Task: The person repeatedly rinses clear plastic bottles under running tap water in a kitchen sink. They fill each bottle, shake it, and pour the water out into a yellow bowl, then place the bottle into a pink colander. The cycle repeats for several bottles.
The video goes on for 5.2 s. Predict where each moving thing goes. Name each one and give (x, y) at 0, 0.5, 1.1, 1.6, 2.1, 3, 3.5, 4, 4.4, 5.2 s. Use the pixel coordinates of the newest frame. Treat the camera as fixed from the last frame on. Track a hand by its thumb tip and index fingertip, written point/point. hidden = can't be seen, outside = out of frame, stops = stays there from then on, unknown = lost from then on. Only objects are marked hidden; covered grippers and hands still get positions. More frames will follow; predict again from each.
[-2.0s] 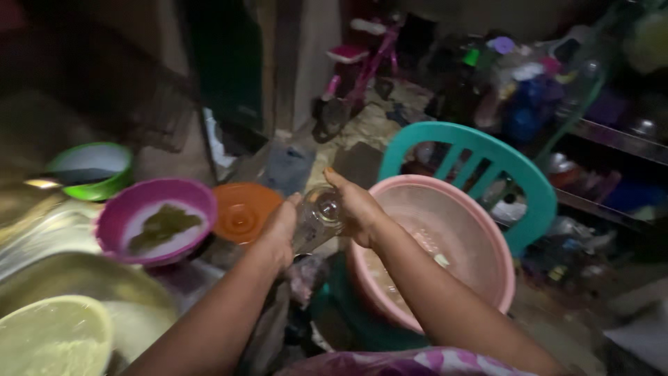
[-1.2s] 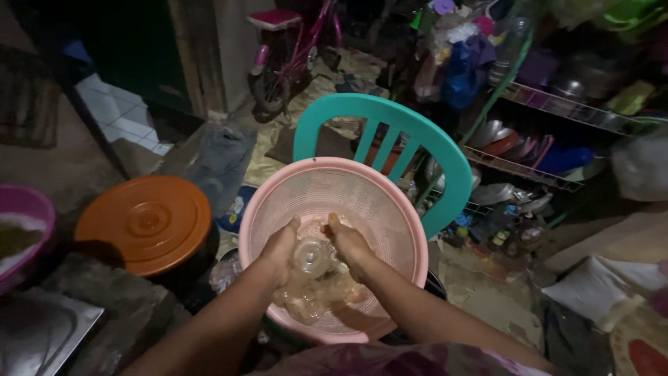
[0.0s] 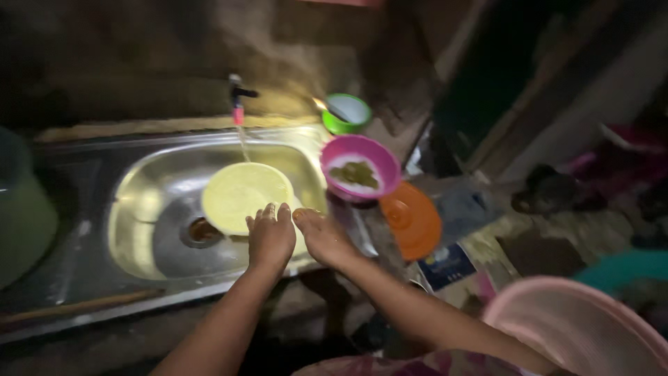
clear plastic bottle: hidden hidden outside outside outside (218, 138) (239, 132) (246, 138) (253, 144) (246, 146)
left hand: (285, 207)/(272, 207) (68, 197)/(60, 194) outside outside (48, 139)/(56, 143) (221, 149)/(235, 167) (228, 130)/(242, 146) (232, 135)/(250, 145) (240, 137)/(253, 152) (235, 142)/(240, 148)
right hand: (298, 216)/(293, 220) (80, 205)/(75, 203) outside (55, 215)/(51, 208) (118, 175)/(132, 171) (236, 143)/(253, 139) (236, 157)/(253, 128) (253, 171)/(269, 144) (262, 176)/(276, 151) (262, 173)/(273, 156)

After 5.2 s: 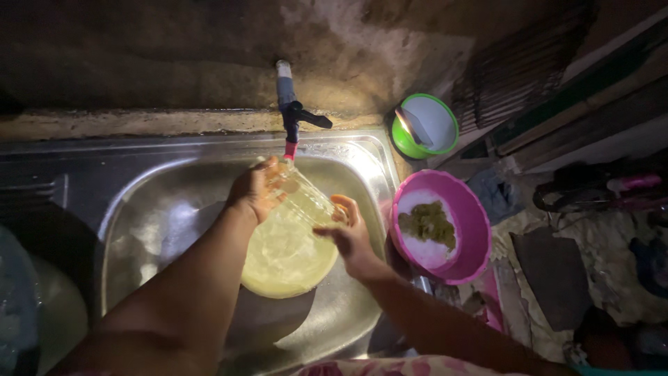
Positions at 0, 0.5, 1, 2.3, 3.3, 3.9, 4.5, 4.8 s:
clear plastic bottle: (303, 195) (227, 180) (287, 185) (297, 216) stops
left hand: (273, 158)/(277, 161) (172, 181)/(179, 172) (232, 165)/(245, 171) (277, 165)/(294, 172) (279, 164)/(294, 168) (277, 163)/(291, 171) (254, 152)/(285, 172) (249, 150)/(285, 171)
right hand: (316, 230)/(331, 195) (262, 161)/(271, 155) (308, 195)/(327, 175) (294, 260)/(304, 230) stops

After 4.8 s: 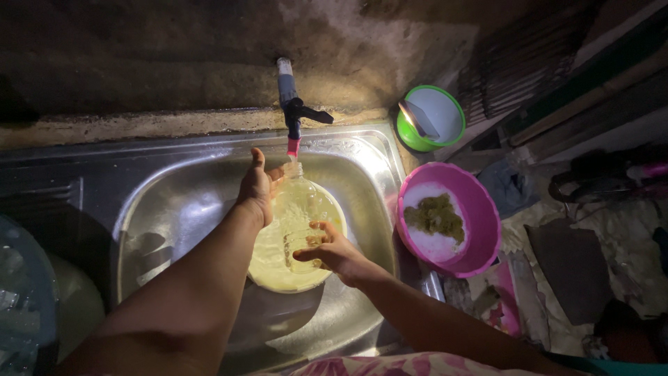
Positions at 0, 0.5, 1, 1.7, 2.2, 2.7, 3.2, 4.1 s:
clear plastic bottle: (300, 216) (300, 216) (298, 215) (292, 219) (299, 221) (282, 240) (298, 253) (284, 238)
left hand: (253, 148)/(290, 168) (255, 148)/(292, 167) (254, 145)/(291, 164) (252, 145)/(276, 170) (252, 200)/(277, 205) (263, 188)/(273, 206) (227, 227)/(280, 233) (229, 210)/(260, 224)
right hand: (297, 256)/(307, 225) (297, 255)/(307, 224) (296, 252)/(307, 222) (304, 255)/(301, 222) (338, 176)/(347, 185) (343, 216)/(319, 222) (341, 203)/(340, 192) (345, 189)/(343, 180)

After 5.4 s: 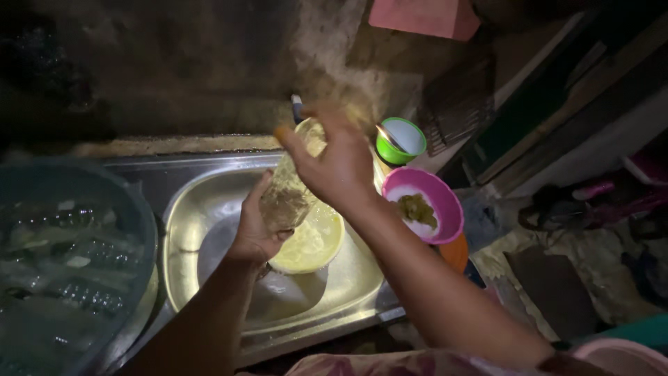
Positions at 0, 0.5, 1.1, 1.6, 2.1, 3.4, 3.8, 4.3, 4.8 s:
clear plastic bottle: (293, 180) (284, 185) (308, 187) (306, 198) (281, 172) (272, 186) (286, 210) (282, 213) (291, 190)
left hand: (265, 173)/(289, 182) (262, 192)/(279, 186) (276, 181)/(288, 197) (323, 202)/(290, 180) (252, 164)/(271, 190) (236, 188)/(250, 190) (270, 199)/(273, 207) (265, 196)/(266, 215) (302, 176)/(294, 175)
right hand: (279, 132)/(301, 109) (257, 159)/(274, 112) (332, 137)/(329, 137) (324, 186)/(312, 194) (303, 130)/(321, 118) (286, 155)/(311, 150) (297, 204)/(304, 186) (285, 220)/(298, 197) (278, 207)/(293, 206)

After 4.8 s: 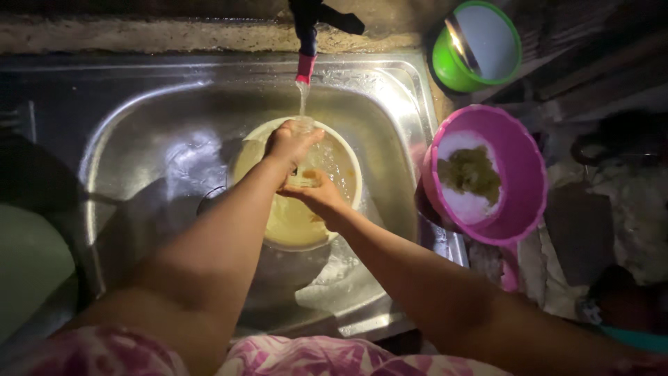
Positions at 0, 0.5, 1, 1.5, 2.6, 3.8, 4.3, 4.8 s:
clear plastic bottle: (303, 157) (301, 158) (295, 171) (306, 211) (298, 256) outside outside outside
left hand: (321, 135)/(309, 127) (319, 123)/(306, 119) (276, 140)/(286, 135) (294, 165)/(317, 145) (268, 207)/(298, 190) (583, 314)/(613, 327) outside outside
right hand: (279, 191)/(304, 177) (284, 191)/(316, 169) (281, 208)/(318, 157) (258, 316)/(340, 227) outside/(346, 280) outside outside outside

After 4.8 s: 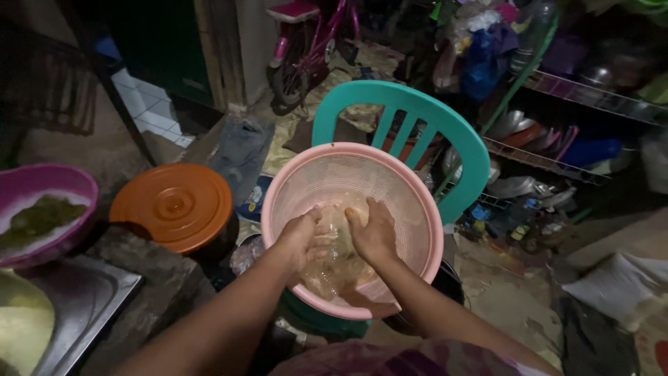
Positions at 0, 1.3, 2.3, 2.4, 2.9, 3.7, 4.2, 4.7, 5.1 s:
left hand: (315, 210)/(322, 217) outside unknown
right hand: (347, 213)/(366, 197) outside unknown

